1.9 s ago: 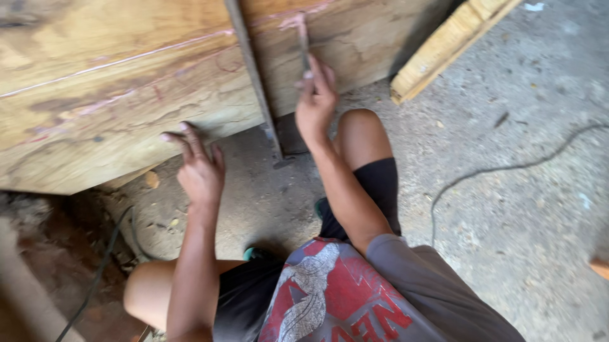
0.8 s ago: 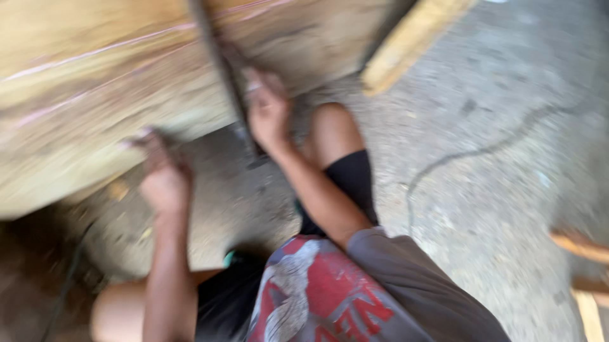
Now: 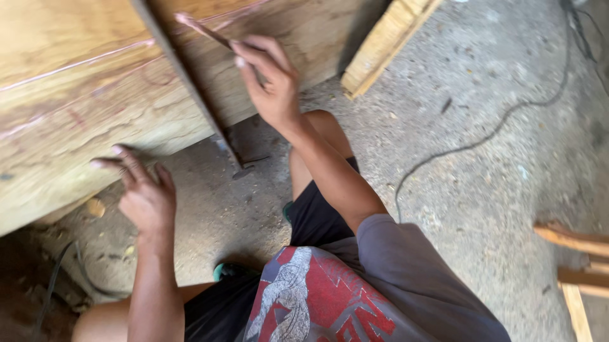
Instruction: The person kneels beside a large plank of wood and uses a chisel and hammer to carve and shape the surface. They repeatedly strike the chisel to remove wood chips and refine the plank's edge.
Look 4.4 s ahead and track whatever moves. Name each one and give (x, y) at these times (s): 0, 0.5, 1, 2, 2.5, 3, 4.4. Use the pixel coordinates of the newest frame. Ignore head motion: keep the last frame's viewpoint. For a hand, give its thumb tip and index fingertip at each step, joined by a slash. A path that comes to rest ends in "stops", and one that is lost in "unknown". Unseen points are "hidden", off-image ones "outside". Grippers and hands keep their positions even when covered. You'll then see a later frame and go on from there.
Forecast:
narrow putty knife with dark handle: (221, 41) (245, 64) (263, 56) (250, 51) (240, 53) (217, 111) (83, 152)
left hand: (154, 158)/(116, 139) (176, 157)/(140, 140) (181, 157)/(145, 140) (184, 157)/(147, 141) (188, 157)/(149, 142) (194, 155)/(156, 142) (139, 186)/(78, 197)
right hand: (242, 60)/(238, 47) (263, 80)/(252, 68) (275, 66)/(260, 56) (278, 65)/(260, 53) (265, 62)/(250, 52) (225, 129)/(220, 105) (102, 153)/(86, 147)

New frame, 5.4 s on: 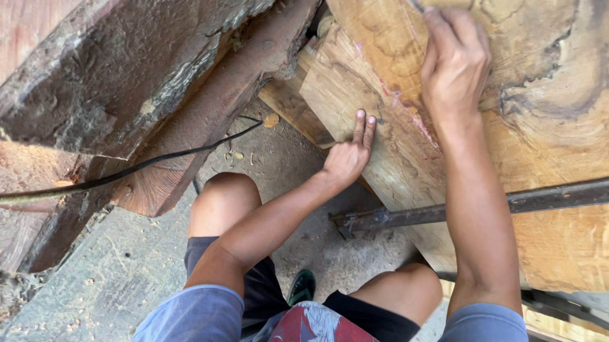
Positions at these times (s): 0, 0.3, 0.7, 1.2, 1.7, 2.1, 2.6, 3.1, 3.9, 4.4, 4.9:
narrow putty knife with dark handle: (419, 8) (440, 16) (460, 9) (449, 10) (450, 5) (439, 12) (408, 37) (393, 27) (403, 40) (399, 46) hidden
left hand: (348, 151)/(367, 117) (350, 149)/(372, 116) (351, 148)/(377, 117) (351, 150)/(376, 118) (351, 150)/(377, 117) (355, 149)/(377, 116) (355, 148)/(379, 115) (356, 146)/(380, 116) (359, 146)/(380, 115) stops
right hand: (444, 24)/(432, 14) (440, 11)/(437, 7) (448, 19)/(452, 14) (462, 20)/(453, 12) (480, 13)/(465, 12) (481, 2)/(459, 8) (439, 25)/(422, 29) (386, 33)/(392, 32) (422, 52)/(415, 47) (402, 55)/(396, 44) unknown

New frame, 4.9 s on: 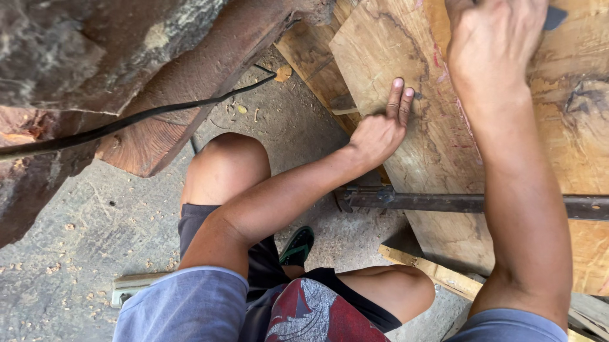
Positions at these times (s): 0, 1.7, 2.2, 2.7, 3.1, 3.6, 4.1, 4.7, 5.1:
narrow putty knife with dark handle: hidden hidden hidden (450, 11) (447, 165) (444, 205) (448, 183) (459, 39) (424, 180)
left hand: (381, 120)/(408, 88) (374, 122)/(402, 91) (375, 127)/(397, 91) (380, 133)/(397, 96) (382, 139)/(390, 97) (376, 134)/(399, 97) (369, 128)/(395, 93) (379, 139)/(394, 97) (373, 144)/(388, 99)

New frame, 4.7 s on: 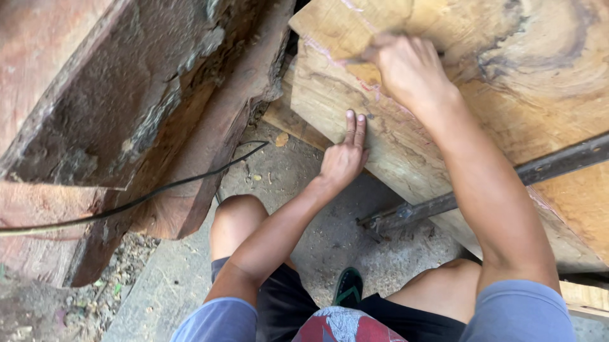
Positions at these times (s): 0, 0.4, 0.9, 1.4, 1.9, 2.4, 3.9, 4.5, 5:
narrow putty knife with dark handle: (366, 57) (414, 172) (405, 189) (458, 202) (498, 164) (517, 130) outside outside outside
left hand: (366, 152)/(357, 114) (361, 158)/(352, 119) (361, 149)/(342, 117) outside outside outside outside outside outside
right hand: (390, 53)/(367, 52) (421, 186)/(422, 172) (410, 198)/(408, 189) (467, 211)/(451, 211) (518, 171)/(485, 178) (532, 133)/(507, 139) outside outside outside

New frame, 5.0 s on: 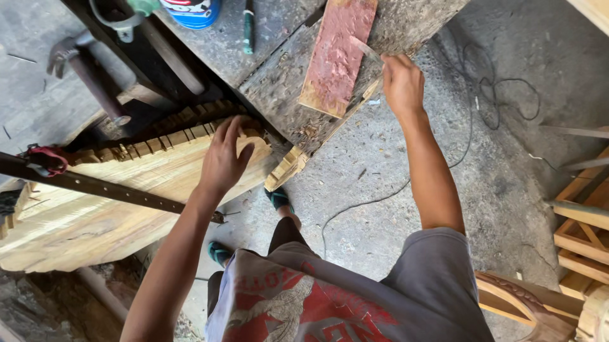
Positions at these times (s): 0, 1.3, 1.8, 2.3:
left hand: (251, 145)/(237, 118) (298, 95)/(300, 77) (298, 93)/(293, 83) (229, 136)/(238, 136)
right hand: (388, 67)/(384, 58) outside unknown

